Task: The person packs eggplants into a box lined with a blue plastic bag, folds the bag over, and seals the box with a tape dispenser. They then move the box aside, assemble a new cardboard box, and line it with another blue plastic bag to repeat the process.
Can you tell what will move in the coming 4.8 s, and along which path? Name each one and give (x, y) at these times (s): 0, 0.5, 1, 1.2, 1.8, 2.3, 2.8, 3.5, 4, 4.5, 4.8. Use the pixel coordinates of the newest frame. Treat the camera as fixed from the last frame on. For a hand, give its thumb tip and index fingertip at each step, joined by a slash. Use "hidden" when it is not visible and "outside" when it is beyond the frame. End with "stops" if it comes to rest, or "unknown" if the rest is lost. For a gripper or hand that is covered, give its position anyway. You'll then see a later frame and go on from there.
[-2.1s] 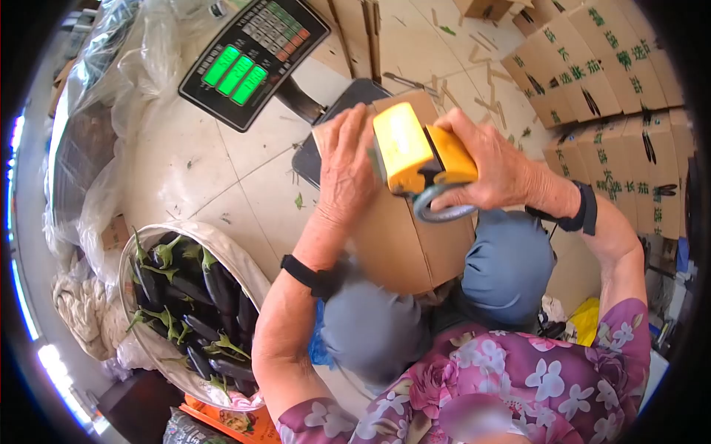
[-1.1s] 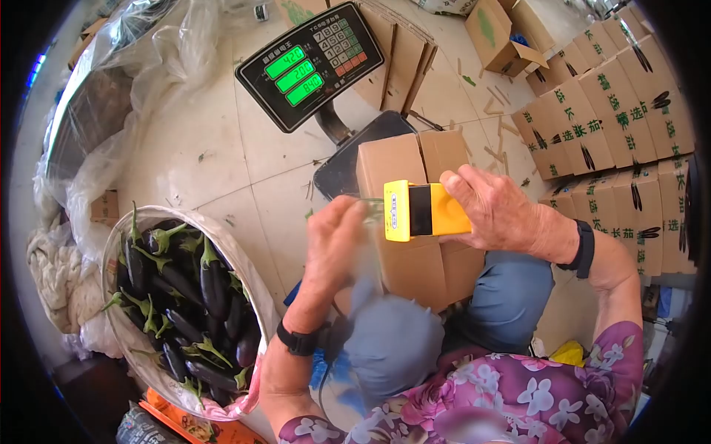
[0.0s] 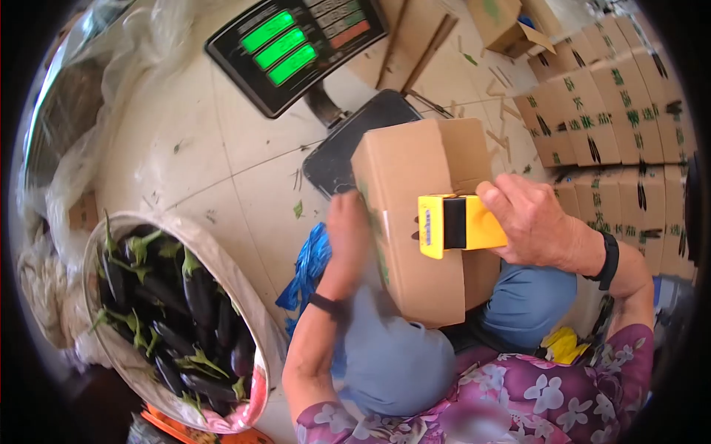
closed cardboard box with green print: (428, 216) (453, 206) (450, 216) (445, 218) (446, 217) (448, 211) (446, 214) stops
yellow tape dispenser: (461, 223) (467, 223) (464, 225) (459, 226) (460, 228) (469, 229) (468, 228) (462, 229) (512, 212) (496, 207) (495, 210)
left hand: (361, 203)/(357, 197) (435, 153)/(422, 113) (446, 148)/(447, 120) (440, 149)/(438, 119) (436, 153)/(440, 121) (441, 160)/(442, 102) (441, 157)/(443, 117) (441, 152)/(439, 125) (440, 147)/(439, 122) (449, 177)/(460, 139) (458, 278)/(467, 266)
right hand: (487, 232)/(483, 192) (496, 217)/(496, 199) (488, 212)/(488, 196) (483, 215)/(483, 197) (490, 216)/(485, 195) (499, 217)/(493, 197) (498, 220)/(494, 200) (493, 218)/(486, 197) (531, 215)/(531, 186) (500, 217)/(508, 191) (498, 219)/(508, 194)

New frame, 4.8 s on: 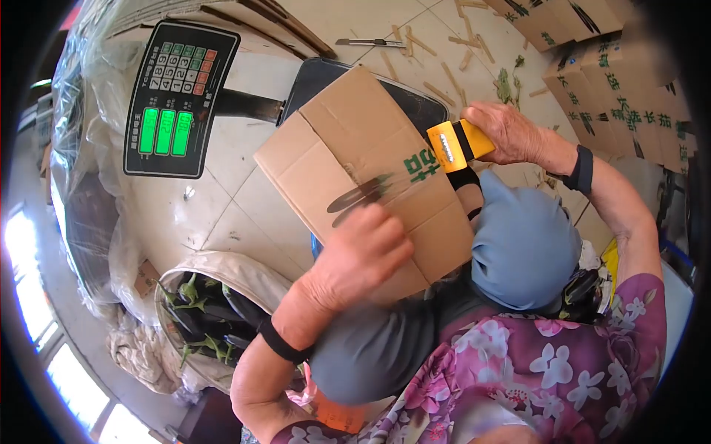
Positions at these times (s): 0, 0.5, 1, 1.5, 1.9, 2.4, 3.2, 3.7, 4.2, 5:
closed cardboard box with green print: (369, 183) (363, 186) (370, 182) (366, 183) (364, 183) (363, 181) (374, 189) (363, 189) (382, 177) (347, 197)
yellow tape dispenser: (460, 143) (455, 151) (461, 142) (457, 143) (458, 143) (455, 148) (450, 147) (450, 149) (430, 172) (387, 193)
left hand: (393, 261)/(400, 247) (442, 230)/(460, 187) (475, 224)/(484, 169) (470, 251)/(485, 204) (471, 267)/(482, 217) (470, 268)/(478, 214) (429, 244)/(438, 191) (308, 207)/(318, 193) (302, 176)/(328, 160) (292, 212)/(270, 196)
right hand: (472, 152)/(469, 119) (472, 157)/(462, 124) (476, 146)/(467, 116) (471, 154)/(462, 118) (474, 153)/(468, 118) (478, 153)/(465, 119) (473, 152)/(462, 124) (468, 149)/(462, 125) (476, 161)/(444, 129) (427, 189)/(393, 160)

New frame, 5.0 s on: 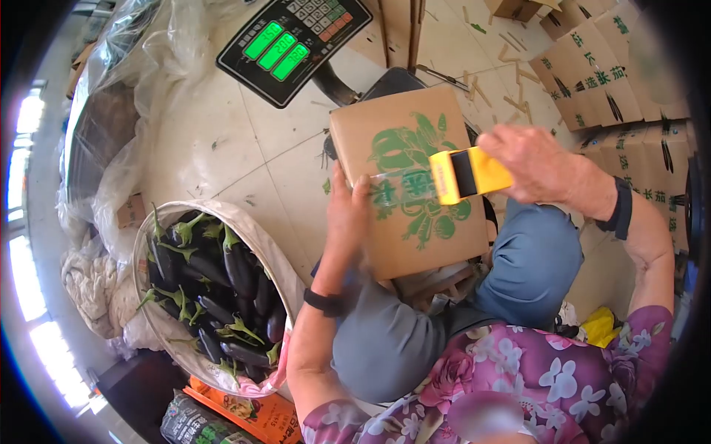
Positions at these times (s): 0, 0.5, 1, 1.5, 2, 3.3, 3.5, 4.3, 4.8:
closed cardboard box with green print: (409, 183) (409, 179) (406, 182) (430, 172) (425, 169) (385, 175) (388, 173) (409, 168) (459, 164)
yellow tape dispenser: (469, 173) (496, 163) (492, 166) (482, 158) (434, 159) (500, 169) (515, 174) (482, 154) (558, 66)
left hand: (362, 175)/(336, 158) (361, 176)/(347, 163) (353, 182)/(360, 177) (361, 153)/(380, 152) (379, 115)/(368, 97) (331, 134)/(338, 141) (335, 133)/(340, 141) (362, 122)/(351, 115) (529, 173)/(515, 106)
right hand: (497, 180)/(486, 147) (508, 173)/(508, 144) (502, 176)/(502, 148) (504, 169)/(500, 132) (466, 169)/(458, 127) (513, 176)/(513, 158) (523, 181)/(527, 164) (469, 159)/(465, 153) (566, 68)/(549, 60)

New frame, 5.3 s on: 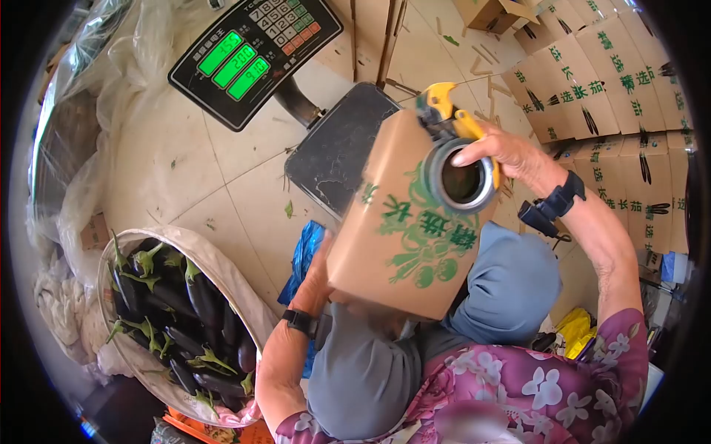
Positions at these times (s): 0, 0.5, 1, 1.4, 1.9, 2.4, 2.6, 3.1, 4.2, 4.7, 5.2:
closed cardboard box with green print: (411, 216) (398, 191) (389, 190) (382, 190) (379, 185) (383, 190) (383, 186) (397, 190) stops
yellow tape dispenser: (458, 150) (525, 159) (504, 171) (494, 184) (488, 182) (485, 182) (488, 179) (493, 178) (402, 188) (386, 199) (377, 200)
left hand: (325, 231)/(353, 235) (291, 156)/(291, 142) (375, 190)/(349, 139) (392, 165)/(380, 125) (399, 146)/(380, 138) (361, 155)/(345, 132) (352, 144)/(335, 127) (308, 163)/(306, 125) (216, 234)/(225, 236) (229, 243)/(238, 247) (308, 206)/(315, 213)
right hand: (459, 159)/(439, 142) (543, 179)/(507, 151) (515, 193)/(488, 135) (506, 202)/(476, 137) (497, 197)/(467, 133) (495, 195)/(468, 144) (497, 191)/(469, 145) (495, 237)/(502, 152) (435, 220)/(410, 158) (417, 227)/(396, 172) (408, 218)/(381, 174)

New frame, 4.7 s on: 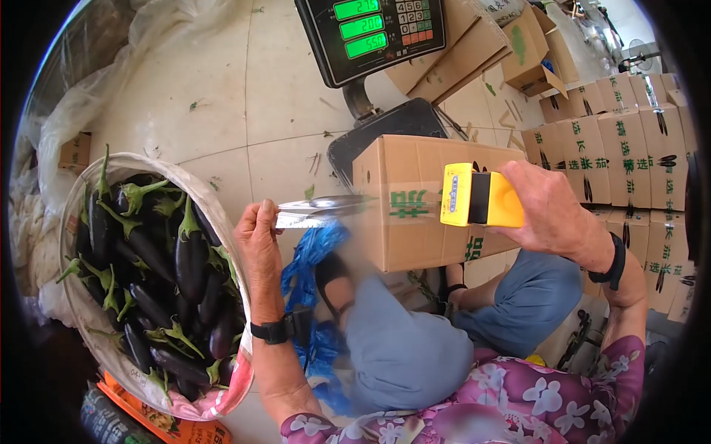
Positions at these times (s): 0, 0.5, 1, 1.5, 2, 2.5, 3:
closed cardboard box with green print: (439, 202) (439, 202) (439, 202) (434, 202) (441, 203) (463, 200) (476, 196)
yellow tape dispenser: (481, 196) (461, 198) (466, 196) (482, 196) (470, 194) (553, 198) (536, 199)
left hand: (265, 203)/(273, 210) (346, 193)/(350, 203) (344, 200)/(338, 194) (357, 163)/(346, 148) (409, 154)/(382, 116) (403, 153)/(370, 122) (404, 151)/(370, 124)
right hand: (496, 226)/(503, 176) (478, 220)/(479, 175) (475, 215)/(478, 175) (489, 216)/(487, 173) (484, 214)/(492, 172) (558, 210)/(566, 180) (533, 212)/(544, 187)

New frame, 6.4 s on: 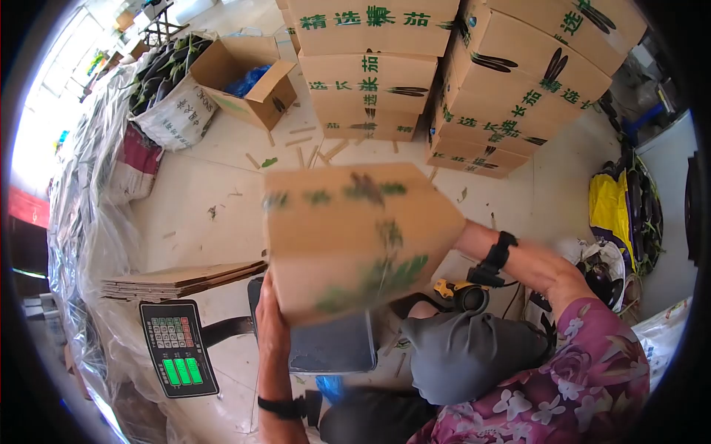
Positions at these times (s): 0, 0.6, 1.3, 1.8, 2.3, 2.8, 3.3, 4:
closed cardboard box with green print: (355, 239) (368, 156) (362, 157) (362, 157) (362, 157) (362, 157) (362, 157) hidden
flattened cardboard box: hidden hidden hidden hidden hidden (140, 291) (157, 260) (271, 301)
right hand: (431, 190)/(405, 196) (384, 215)/(369, 177) (383, 208)/(372, 172) (342, 230)/(326, 205) (154, 288)/(163, 281) (160, 283)/(169, 273) (201, 245)/(197, 232) (394, 312)/(367, 273)

